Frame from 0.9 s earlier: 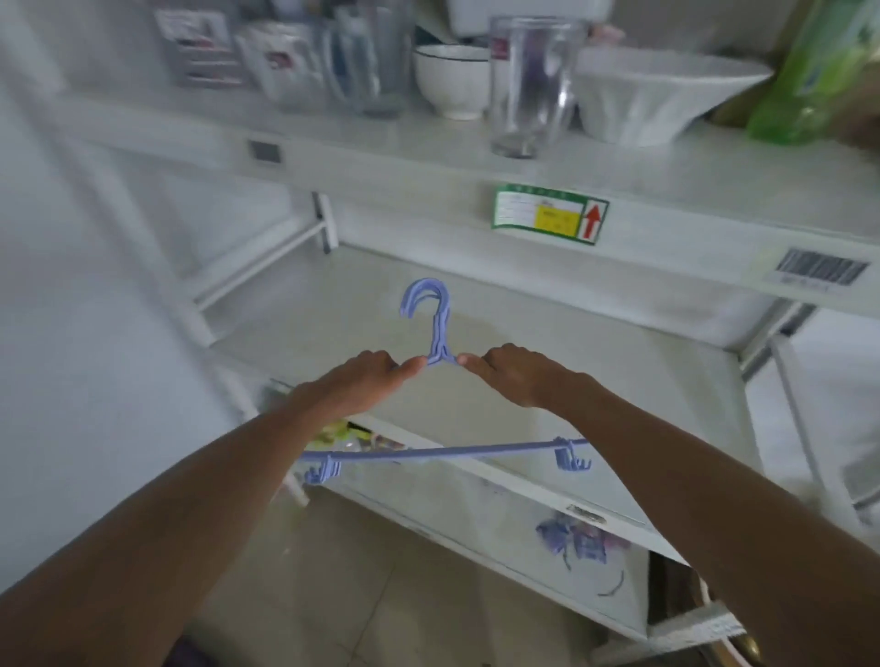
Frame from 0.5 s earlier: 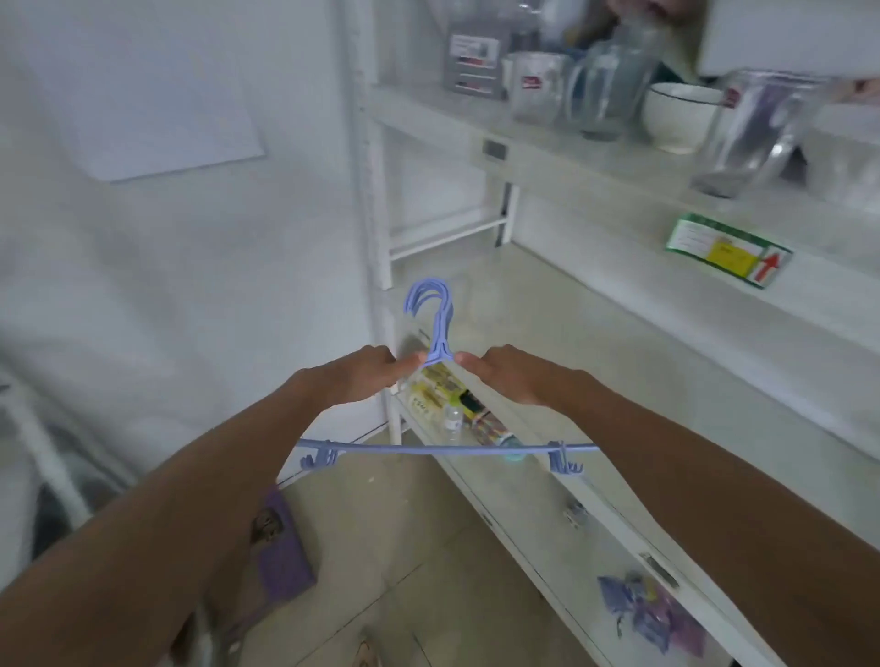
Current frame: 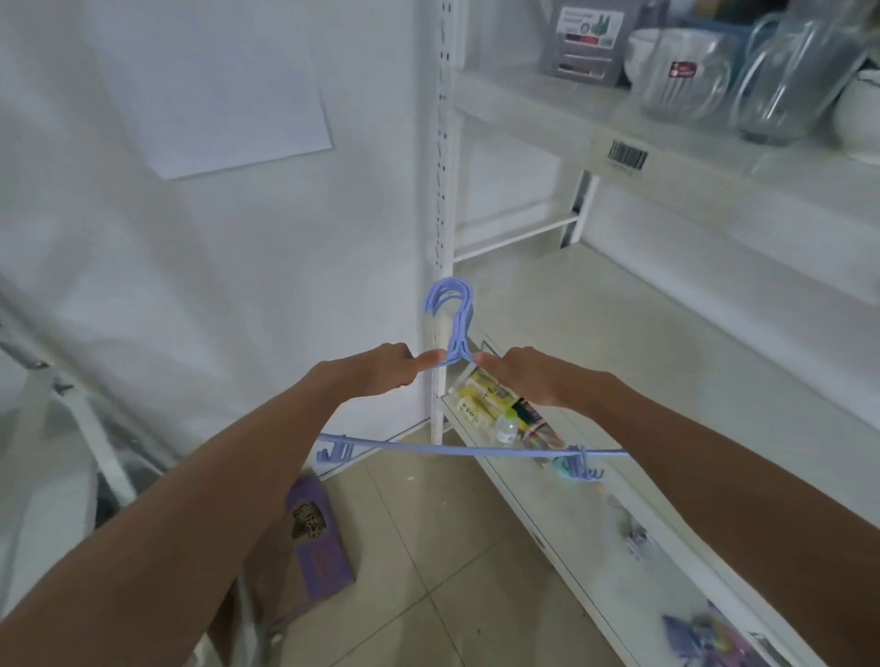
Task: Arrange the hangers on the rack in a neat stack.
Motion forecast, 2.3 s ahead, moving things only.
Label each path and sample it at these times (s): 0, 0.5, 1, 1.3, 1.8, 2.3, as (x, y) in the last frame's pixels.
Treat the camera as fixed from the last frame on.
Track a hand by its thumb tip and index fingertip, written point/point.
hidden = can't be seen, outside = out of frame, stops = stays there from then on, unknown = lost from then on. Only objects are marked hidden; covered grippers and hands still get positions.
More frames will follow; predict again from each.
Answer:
bunch of blue plastic hangers: (459, 358) (479, 304) (522, 287) (543, 277) (554, 276) (551, 276)
left hand: (449, 352)/(393, 368) (473, 298)/(431, 314) (505, 281)/(489, 294) (520, 275)/(522, 269) (544, 272)/(515, 278) (530, 277)/(516, 273)
right hand: (470, 353)/(513, 387) (486, 297)/(524, 324) (526, 282)/(548, 315) (552, 268)/(559, 301) (562, 272)/(579, 295) (559, 266)/(580, 289)

